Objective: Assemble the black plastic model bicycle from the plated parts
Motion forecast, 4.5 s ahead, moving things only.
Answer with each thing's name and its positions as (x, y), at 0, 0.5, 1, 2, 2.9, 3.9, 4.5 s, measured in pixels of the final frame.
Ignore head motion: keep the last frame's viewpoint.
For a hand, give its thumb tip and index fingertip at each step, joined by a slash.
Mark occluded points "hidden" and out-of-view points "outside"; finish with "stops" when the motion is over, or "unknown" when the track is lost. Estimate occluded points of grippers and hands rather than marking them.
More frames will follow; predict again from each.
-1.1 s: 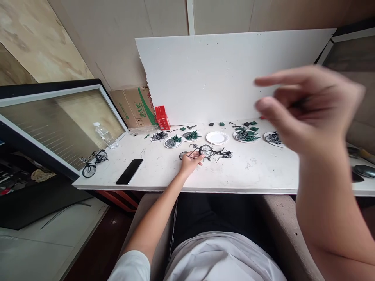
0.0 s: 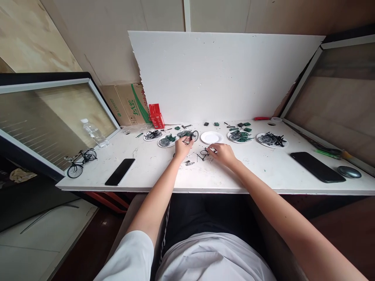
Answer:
partly assembled black model bicycle: (187, 138) (185, 141) (186, 143) (187, 148) stops
left hand: (195, 140)/(192, 139) (192, 142)/(190, 143) (194, 145)/(192, 145) (195, 146)/(194, 146) (199, 146)/(195, 147) stops
right hand: (208, 150)/(209, 150) (201, 150)/(203, 151) (209, 159)/(205, 161) (208, 161)/(204, 161) (206, 160)/(206, 160) (207, 162)/(205, 161) (207, 161)/(203, 160)

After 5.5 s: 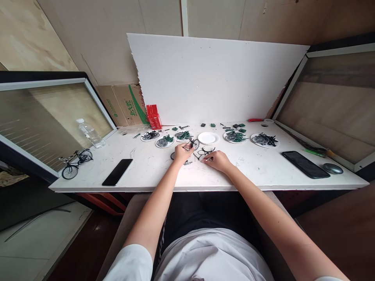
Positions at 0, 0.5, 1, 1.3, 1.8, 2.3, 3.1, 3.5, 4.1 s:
right hand: (203, 161)/(203, 160) (204, 162)/(207, 160) (205, 161)/(206, 160) (206, 162)/(204, 161) (209, 161)/(203, 162) (210, 159)/(205, 160) (206, 152)/(206, 155) (206, 152)/(206, 155) (209, 148)/(207, 149)

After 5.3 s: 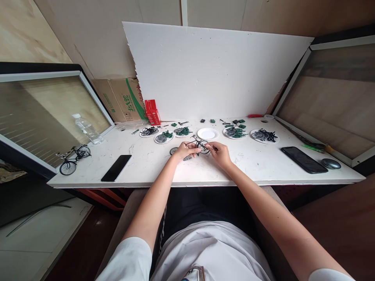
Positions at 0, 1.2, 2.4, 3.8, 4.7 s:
right hand: (207, 145)/(205, 147) (211, 141)/(210, 144) (210, 141)/(209, 144) (205, 147)/(205, 148) (206, 146)/(210, 153)

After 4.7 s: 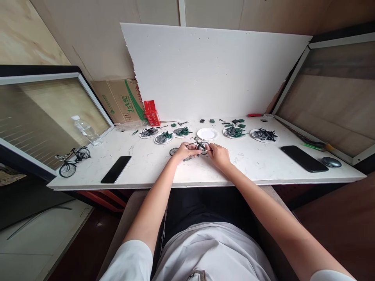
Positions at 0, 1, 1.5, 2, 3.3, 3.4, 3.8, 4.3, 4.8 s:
right hand: (206, 146)/(210, 153) (209, 143)/(213, 152) (208, 144)/(211, 151) (207, 144)/(208, 145) (205, 149)/(208, 153) stops

